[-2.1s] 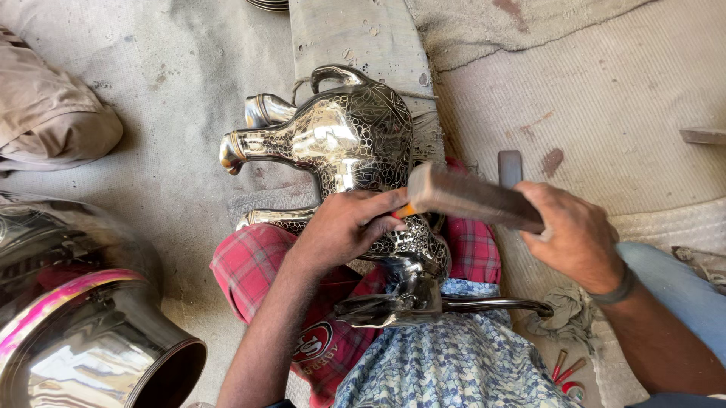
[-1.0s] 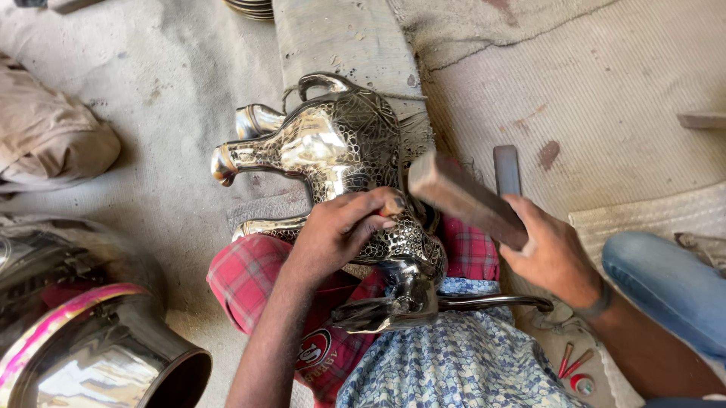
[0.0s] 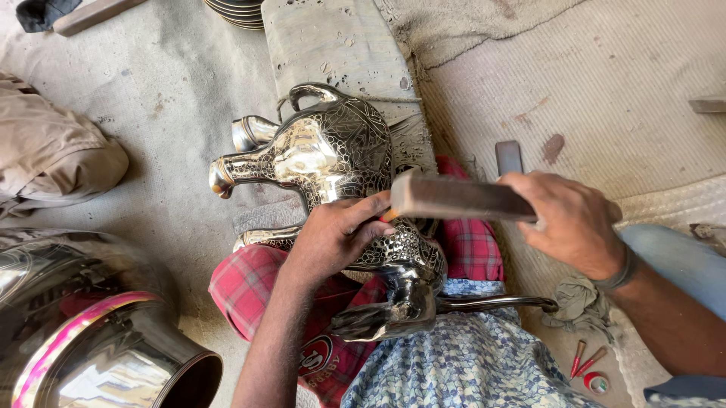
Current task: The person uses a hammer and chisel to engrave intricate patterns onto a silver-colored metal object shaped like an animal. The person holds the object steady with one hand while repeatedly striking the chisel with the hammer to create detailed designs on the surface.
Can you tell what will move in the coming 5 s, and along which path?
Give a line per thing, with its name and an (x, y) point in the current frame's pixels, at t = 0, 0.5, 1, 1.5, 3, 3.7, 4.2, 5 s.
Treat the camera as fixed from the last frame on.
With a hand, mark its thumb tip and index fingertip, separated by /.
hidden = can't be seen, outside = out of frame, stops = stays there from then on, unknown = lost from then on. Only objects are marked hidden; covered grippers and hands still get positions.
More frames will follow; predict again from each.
wooden bar mallet: (488, 201) (530, 171) (475, 201) (475, 188) (521, 270) stops
orange-handled chisel: (388, 214) (390, 213) (388, 215) (374, 209) (214, 281) (497, 320) (516, 324) (553, 330)
left hand: (392, 231)/(393, 197) (392, 230)/(396, 197) (391, 231)/(397, 195) (372, 223)/(375, 203) (270, 271)/(235, 252) (508, 312)/(529, 283) (331, 305)/(327, 284) (324, 295)/(319, 275)
right hand: (513, 212)/(506, 189) (507, 221)/(514, 199) (503, 216)/(500, 189) (504, 233)/(502, 186) (496, 311)/(504, 299) (610, 333)/(622, 291) (554, 297)/(560, 290) (545, 330)/(561, 327)

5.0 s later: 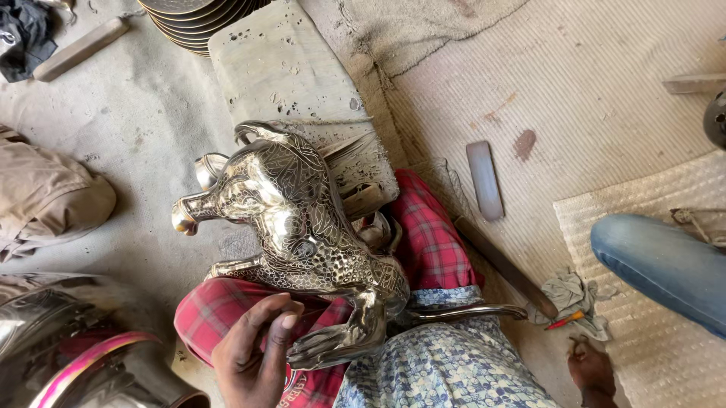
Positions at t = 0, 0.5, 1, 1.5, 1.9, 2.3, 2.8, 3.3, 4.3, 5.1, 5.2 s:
wooden bar mallet: (506, 267) (506, 267) (506, 267) (506, 267) (504, 252) (529, 195) (427, 227) (459, 190) (425, 228) (383, 213) (378, 208)
red metal chisel: hidden hidden hidden (368, 305) (279, 277) (334, 249) (359, 247) (367, 240) (361, 250) (325, 253) (324, 252)
left hand: (290, 317)/(284, 299) (307, 305)/(304, 287) (278, 314)/(274, 296) (351, 355)/(342, 337) (289, 285)/(267, 262) (344, 264)/(330, 247) (362, 259)/(364, 226) (360, 262)/(362, 232) (359, 267)/(367, 237) (338, 260)/(317, 240) (338, 259)/(316, 238)
right hand: (551, 320)/(569, 316) (535, 315)/(556, 310) (525, 322)/(532, 317) (401, 333)/(396, 319) (505, 270)/(520, 246) (513, 246)/(533, 223) (457, 255)/(463, 214) (461, 250)/(459, 205) (466, 251)/(466, 208) (452, 243)/(413, 204) (446, 232)/(408, 200)

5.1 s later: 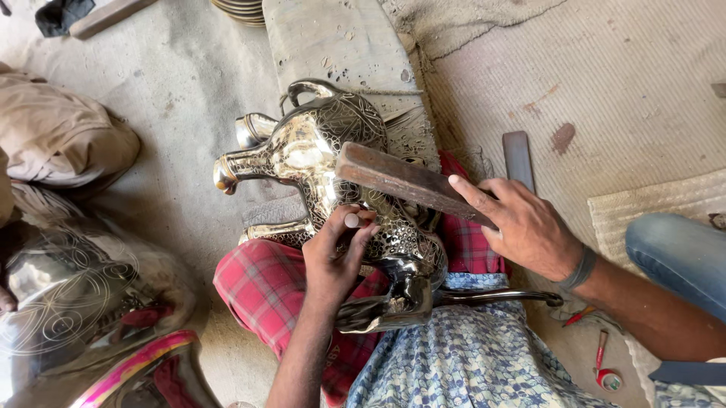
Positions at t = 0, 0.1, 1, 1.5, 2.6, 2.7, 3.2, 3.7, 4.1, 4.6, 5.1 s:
wooden bar mallet: (422, 186) (419, 180) (424, 205) (426, 204) (517, 171) (479, 168) (489, 178) (455, 188) (456, 193) (484, 173) (469, 196)
red metal chisel: (358, 220) (358, 219) hidden hidden (408, 202) (412, 201) (411, 204) (406, 204) stops
left hand: (373, 228)/(356, 204) (372, 227)/(356, 202) (365, 229)/(358, 218) (365, 226)/(360, 216) (405, 222)/(414, 185) (404, 222)/(412, 189) (401, 221)/(415, 185) (402, 224)/(410, 189) (402, 229)/(408, 192) (399, 226)/(406, 197) (398, 225)/(406, 197)
right hand: (486, 226)/(460, 178) (483, 214)/(457, 173) (487, 203)/(460, 194) (477, 199)/(433, 188) (486, 236)/(498, 202) (483, 235)/(492, 200) (486, 235)/(501, 204) (487, 236)/(495, 191) (482, 228)/(487, 198) (489, 237)/(491, 199) (489, 243)/(500, 201)

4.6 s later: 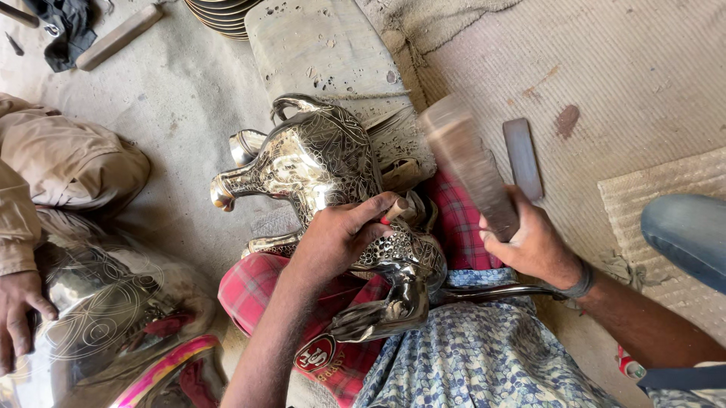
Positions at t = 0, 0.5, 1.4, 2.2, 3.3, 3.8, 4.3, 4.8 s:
wooden bar mallet: (473, 170) (458, 195) (528, 150) (485, 172) (455, 193) (519, 152) (512, 151) (498, 157)
left hand: (388, 233)/(391, 203) (387, 232)/(392, 203) (404, 230)/(405, 193) (404, 236)/(405, 201) (401, 234)/(408, 206) (404, 229)/(407, 193) (404, 231)/(407, 202) (396, 230)/(402, 198)
right hand: (488, 234)/(486, 194) (489, 240)/(494, 196) (481, 228)/(488, 204) (483, 240)/(484, 210) (479, 233)/(484, 208) (476, 232)/(481, 211) (479, 230)/(486, 212) (486, 227)/(490, 193)

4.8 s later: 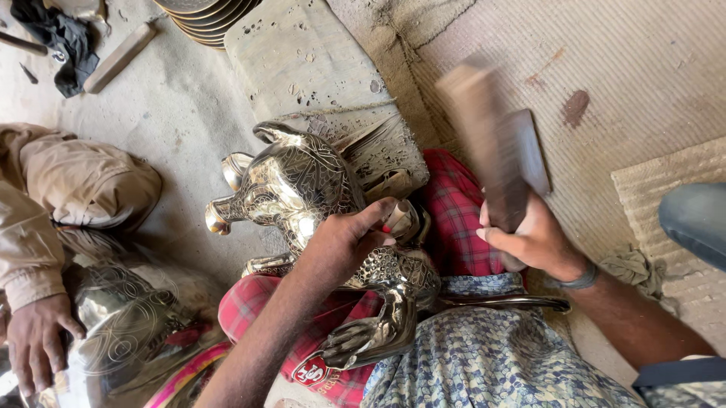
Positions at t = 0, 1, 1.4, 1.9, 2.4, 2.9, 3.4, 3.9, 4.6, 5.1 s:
wooden bar mallet: (490, 156) (505, 175) (453, 192) (429, 174) (411, 200) (420, 178) (407, 175) (415, 192) (412, 159) (424, 204)
red metal chisel: (390, 221) (394, 225) (335, 233) (364, 227) (364, 236) (358, 238) (360, 232) (360, 235) (360, 237) (364, 241)
left hand: (387, 242)/(390, 208) (390, 246)/(397, 208) (356, 243)/(337, 220) (375, 246)/(359, 217) (369, 246)/(357, 219) (370, 250)/(358, 230) (368, 247)/(360, 231) (368, 248)/(358, 230) (372, 254)/(360, 236) (373, 254)/(365, 244)
right hand: (482, 232)/(484, 196) (488, 244)/(493, 218) (487, 241)/(485, 201) (463, 234)/(453, 194) (474, 203)/(452, 170) (487, 209)/(466, 159) (472, 205)/(447, 169) (484, 205)/(457, 165) (478, 204)/(447, 167) (491, 218)/(466, 179)

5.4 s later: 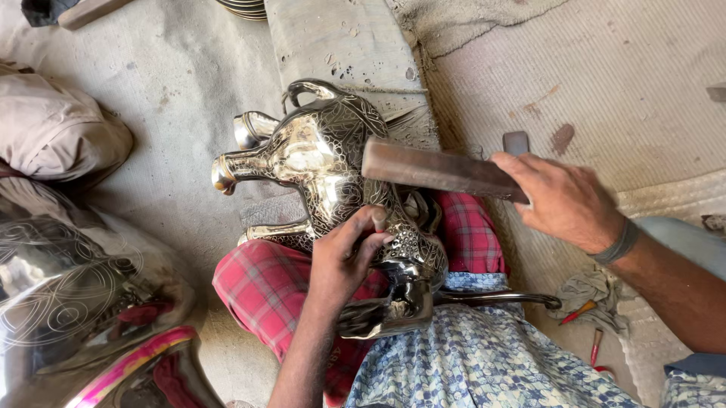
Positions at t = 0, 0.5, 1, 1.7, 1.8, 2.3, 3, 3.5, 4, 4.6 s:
wooden bar mallet: (451, 173) (432, 197) (454, 187) (468, 142) (442, 191) (460, 162) (499, 121) (449, 187) (451, 169) (483, 147)
red metal chisel: (379, 220) (381, 229) (382, 217) (391, 214) (389, 221) (389, 211) (403, 219) (402, 220) (399, 210) (407, 207)
left hand: (390, 236)/(381, 215) (389, 236)/(381, 205) (386, 236)/(378, 205) (399, 234)/(391, 200) (397, 235)/(388, 200) (394, 235)/(387, 204) (405, 239)/(400, 210) (406, 240)/(396, 220) (408, 232)/(400, 201) (410, 232)/(404, 201)
right hand: (512, 199)/(496, 154) (485, 202)/(472, 169) (516, 208)/(499, 174) (492, 211)/(482, 170) (495, 205)/(484, 168) (510, 207)/(497, 171) (496, 218)/(485, 174) (501, 217)/(496, 169) (497, 218)/(490, 165) (491, 222)/(485, 178)

